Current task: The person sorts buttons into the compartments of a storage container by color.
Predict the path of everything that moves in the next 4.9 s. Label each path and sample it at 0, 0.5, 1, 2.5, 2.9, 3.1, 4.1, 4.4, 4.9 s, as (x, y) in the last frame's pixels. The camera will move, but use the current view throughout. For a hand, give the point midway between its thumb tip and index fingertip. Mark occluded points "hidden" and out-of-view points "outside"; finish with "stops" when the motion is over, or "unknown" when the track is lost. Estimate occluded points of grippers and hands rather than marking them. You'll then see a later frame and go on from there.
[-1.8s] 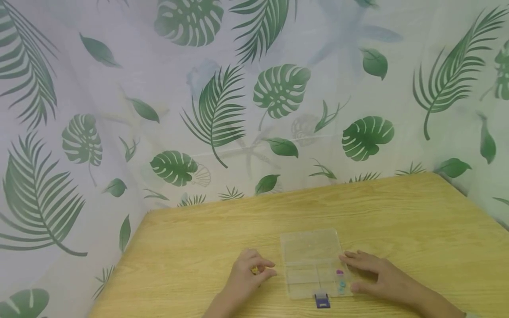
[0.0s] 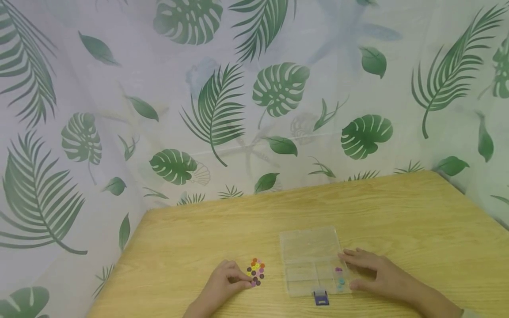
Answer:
dark brown button: (251, 281) (250, 280) (250, 276) (317, 261) (319, 260) (319, 270) stops
left hand: (260, 274) (258, 272) (260, 267) (319, 256) (323, 256) (322, 256) (296, 257) (279, 259) (261, 261)

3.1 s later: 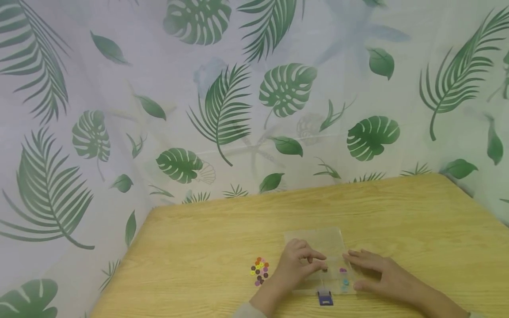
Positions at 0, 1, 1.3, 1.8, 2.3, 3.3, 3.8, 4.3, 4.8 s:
left hand: (327, 257) (300, 257) (283, 259) (265, 260) (263, 265) (264, 268) stops

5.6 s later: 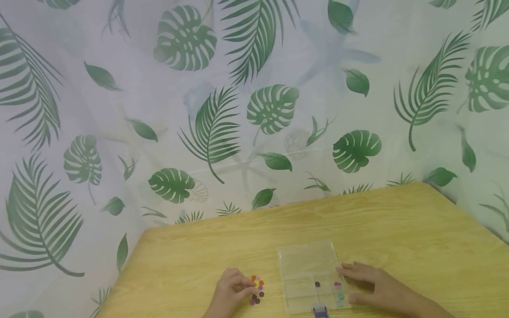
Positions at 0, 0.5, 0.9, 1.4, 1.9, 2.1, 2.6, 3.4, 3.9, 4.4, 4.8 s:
yellow button: (255, 285) (281, 284) (309, 283) (323, 287) (320, 298) stops
left hand: (264, 278) (287, 276) (311, 275) (325, 279) (324, 280) (319, 278) (295, 281) (259, 283) (262, 291) stops

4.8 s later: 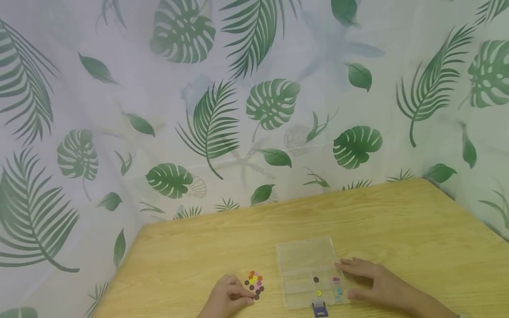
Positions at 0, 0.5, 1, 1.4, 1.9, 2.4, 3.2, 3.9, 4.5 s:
purple button: (253, 297) (252, 298) (247, 286) (257, 280) (275, 271) (295, 266) (323, 268) (336, 269) (337, 276)
left hand: (262, 286) (261, 289) (256, 277) (266, 273) (281, 265) (300, 260) (326, 262) (337, 262) (322, 266)

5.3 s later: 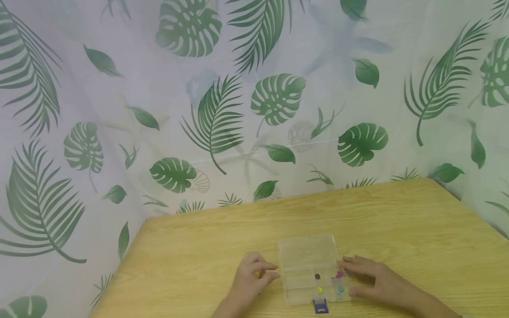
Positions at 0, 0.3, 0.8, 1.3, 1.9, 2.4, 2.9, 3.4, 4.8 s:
dark brown button: (248, 277) (248, 277) (248, 277) (249, 276) (250, 276) (250, 275) (254, 271) (267, 270) (313, 265)
left hand: (284, 264) (272, 262) (258, 266) (258, 268) (260, 269) (259, 267) (262, 263) (275, 262) (316, 260)

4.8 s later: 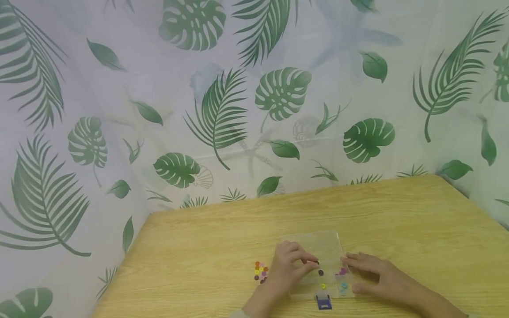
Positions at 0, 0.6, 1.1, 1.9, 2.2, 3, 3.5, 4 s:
dark brown button: (317, 262) (327, 272) stops
left hand: (320, 257) (328, 259) (310, 262) (274, 267) (270, 275) stops

